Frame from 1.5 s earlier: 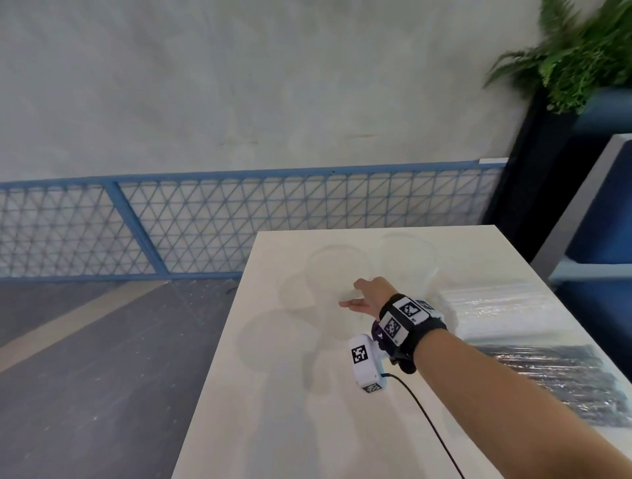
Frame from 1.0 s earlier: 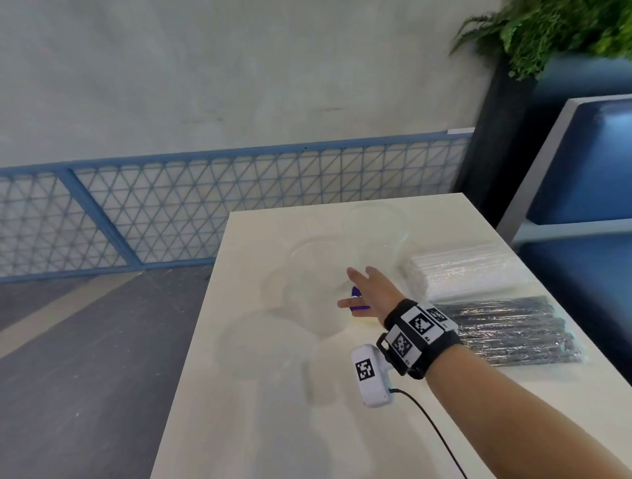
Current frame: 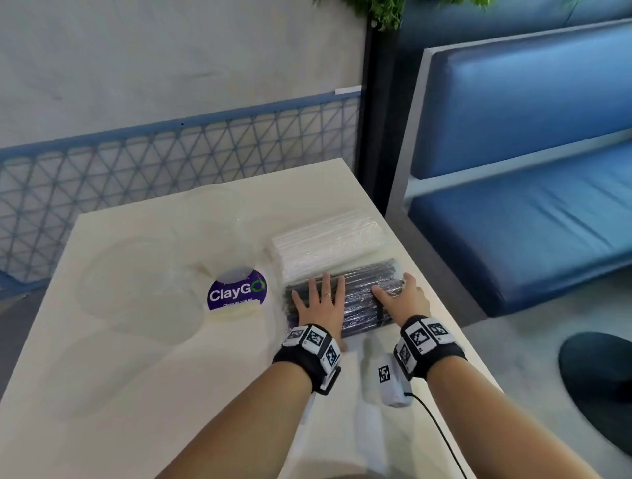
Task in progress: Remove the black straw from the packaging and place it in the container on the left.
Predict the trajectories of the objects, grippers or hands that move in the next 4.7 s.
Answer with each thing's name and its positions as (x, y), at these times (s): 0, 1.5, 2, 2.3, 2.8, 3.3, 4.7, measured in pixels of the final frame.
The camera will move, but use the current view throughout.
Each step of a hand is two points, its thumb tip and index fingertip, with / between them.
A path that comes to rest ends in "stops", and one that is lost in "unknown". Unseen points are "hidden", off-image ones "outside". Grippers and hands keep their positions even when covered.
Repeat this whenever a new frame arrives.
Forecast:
clear plastic packaging bag for black straws: (346, 298) (79, 403) (89, 394) (79, 399) (66, 407) (36, 405) (14, 423)
left hand: (343, 346)/(339, 278) (125, 368)/(111, 337) (115, 372)/(94, 344) (114, 372)/(92, 346) (114, 378)/(102, 340) (91, 388)/(76, 346) (76, 383)/(43, 339)
right hand: (373, 288)/(405, 274) (96, 333)/(106, 293) (152, 292)/(158, 275) (144, 279)/(153, 262) (98, 275)/(82, 277) (61, 298)/(38, 297) (28, 312)/(21, 315)

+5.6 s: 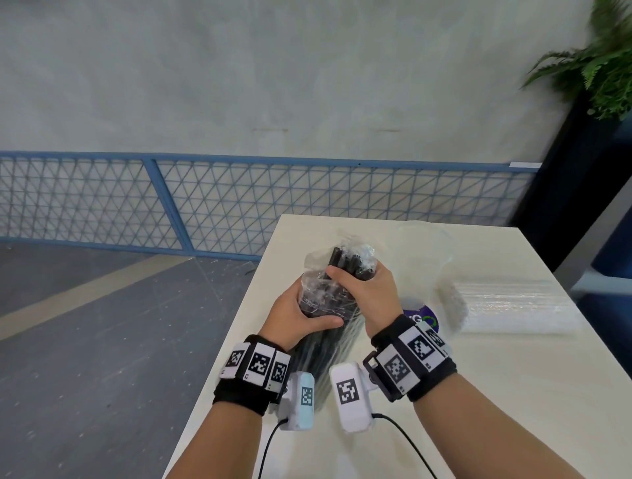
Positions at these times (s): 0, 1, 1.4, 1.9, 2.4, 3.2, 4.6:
clear plastic packaging bag for black straws: (324, 334) (322, 336) (317, 335) (317, 336) (313, 340) (295, 333) (300, 329)
bunch of wrapped black straws: (344, 277) (367, 257) (371, 249) (363, 248) (375, 235) (429, 202) (376, 261)
left hand: (341, 319)/(326, 276) (332, 320)/(324, 285) (327, 319)/(317, 283) (326, 319)/(317, 284) (320, 315)/(312, 290) (290, 291)/(277, 278) (304, 324)/(292, 281)
right hand: (327, 268)/(338, 259) (344, 249)/(352, 237) (353, 231)/(363, 221) (329, 273)/(335, 250) (349, 230)/(354, 227) (401, 190)/(418, 191) (326, 296)/(326, 294)

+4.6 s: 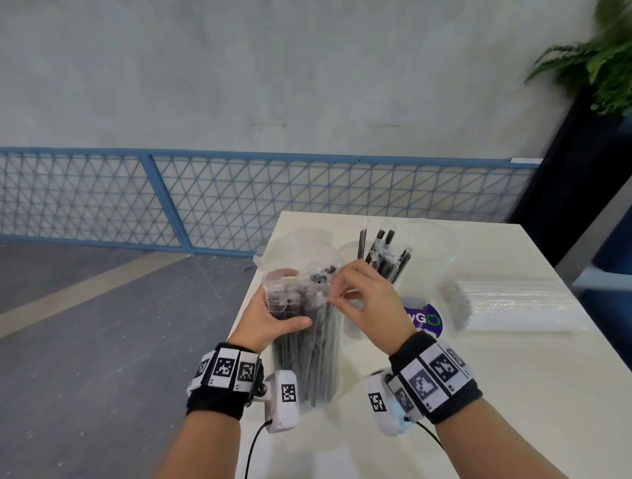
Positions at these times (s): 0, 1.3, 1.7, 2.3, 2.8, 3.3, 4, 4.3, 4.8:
clear plastic packaging bag for black straws: (305, 331) (300, 320) (299, 321) (293, 321) (297, 321) (296, 321) (294, 318) (298, 321) (300, 319)
left hand: (309, 325)/(296, 282) (311, 310)/(302, 283) (307, 317)/(296, 278) stops
right hand: (332, 297)/(332, 296) (316, 296)/(329, 259) (307, 310)/(318, 274) (315, 312)/(317, 285) (335, 303)/(334, 302) (330, 302)/(327, 301) (305, 294)/(316, 258) (301, 304)/(318, 271) (308, 280)/(322, 272)

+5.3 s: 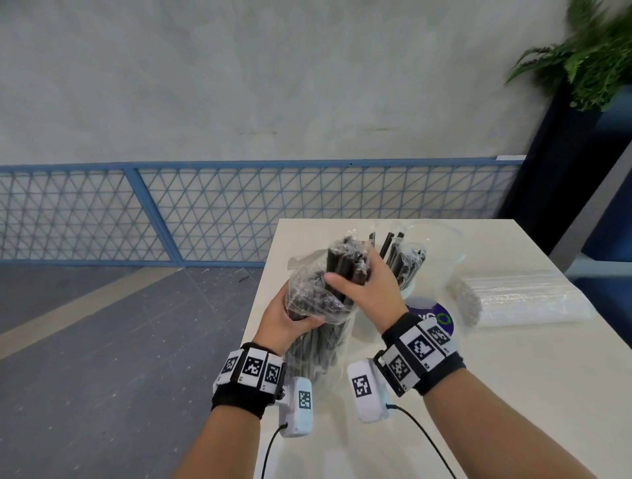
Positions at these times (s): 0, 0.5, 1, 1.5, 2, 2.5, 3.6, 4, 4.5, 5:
clear plastic packaging bag for black straws: (318, 328) (322, 325) (327, 324) (314, 320) (316, 320) (319, 321) (329, 336) (327, 336) (329, 328) (324, 319)
bunch of wrapped black straws: (344, 281) (383, 252) (381, 257) (437, 226) (398, 244) (386, 259) hidden hidden hidden hidden
bunch of wrapped black straws: hidden hidden hidden hidden hidden hidden (349, 316) (354, 316) (374, 285) (445, 225)
left hand: (325, 320)/(309, 282) (332, 323)/(317, 287) (338, 322)/(322, 285) (320, 312)/(303, 290) (318, 309)/(303, 290) (321, 312)/(306, 290) (336, 331)/(324, 297) (334, 331)/(324, 304) (337, 325)/(328, 306) (327, 309)/(309, 293)
right hand: (326, 273)/(342, 253) (371, 220)/(388, 215) (354, 258)/(376, 248) (414, 207)/(431, 207) (371, 239)/(398, 226) (368, 246)/(366, 236) (328, 316)/(332, 294) (347, 284)/(349, 279) (354, 275)/(359, 263) (445, 195)/(443, 200)

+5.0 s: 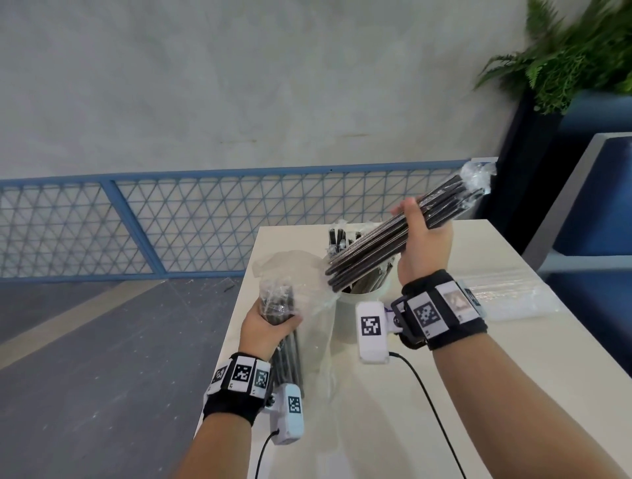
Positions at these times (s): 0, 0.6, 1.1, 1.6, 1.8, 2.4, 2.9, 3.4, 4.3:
clear plastic packaging bag for black straws: (298, 326) (299, 324) (305, 321) (308, 330) (313, 331) (315, 325) (306, 331) (300, 326) (273, 322)
bunch of wrapped black straws: (408, 229) (365, 249) (354, 255) hidden hidden hidden hidden hidden hidden
bunch of wrapped black straws: (283, 341) (287, 342) (293, 340) (304, 342) (311, 342) (336, 300) (375, 232) (375, 226) (355, 256)
left hand: (301, 316)/(283, 301) (302, 318)/(288, 301) (309, 321)/(295, 303) (324, 344)/(307, 287) (340, 363)/(299, 273) (335, 345)/(321, 318) (309, 333)/(299, 316) (295, 326)/(293, 310) (260, 314)/(278, 319)
right hand: (406, 200)/(405, 204) (353, 228)/(376, 198) (345, 244)/(359, 226) (297, 334)/(304, 307) (291, 329)/(307, 314) (322, 270)/(331, 261) (363, 201)/(382, 194) (357, 199)/(379, 185) (346, 276)/(368, 245)

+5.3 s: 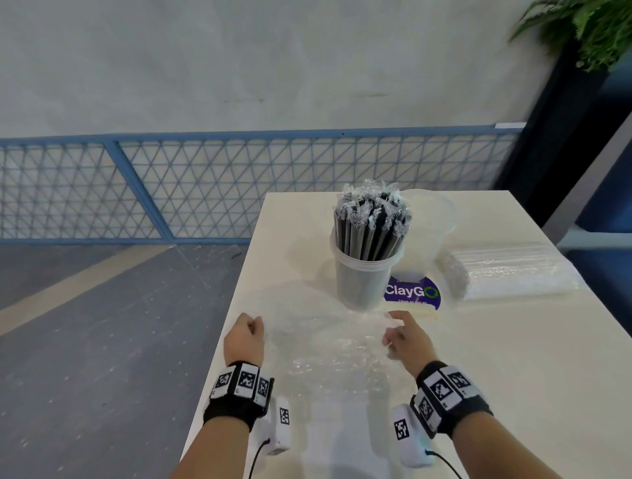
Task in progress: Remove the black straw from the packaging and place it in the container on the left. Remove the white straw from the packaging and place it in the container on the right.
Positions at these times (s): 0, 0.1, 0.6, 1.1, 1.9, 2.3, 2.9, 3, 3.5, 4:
clear plastic packaging bag for black straws: (326, 354) (332, 355) (322, 369) (335, 371) (342, 365) stops
left hand: (257, 317)/(254, 333) (255, 320)/(256, 336) (260, 324)/(255, 317) (331, 418)/(316, 336) (348, 305)/(316, 215) (372, 257)/(347, 212) (360, 231)/(342, 162) (357, 240)/(341, 169) (368, 248)/(339, 184) unknown
right hand: (395, 335)/(387, 317) (397, 330)/(402, 303) (347, 398)/(358, 341) (354, 406)/(360, 343) (376, 280)/(404, 250) (360, 246)/(398, 188) (351, 221)/(381, 164) (351, 229)/(388, 174) (353, 211)/(380, 164) unknown

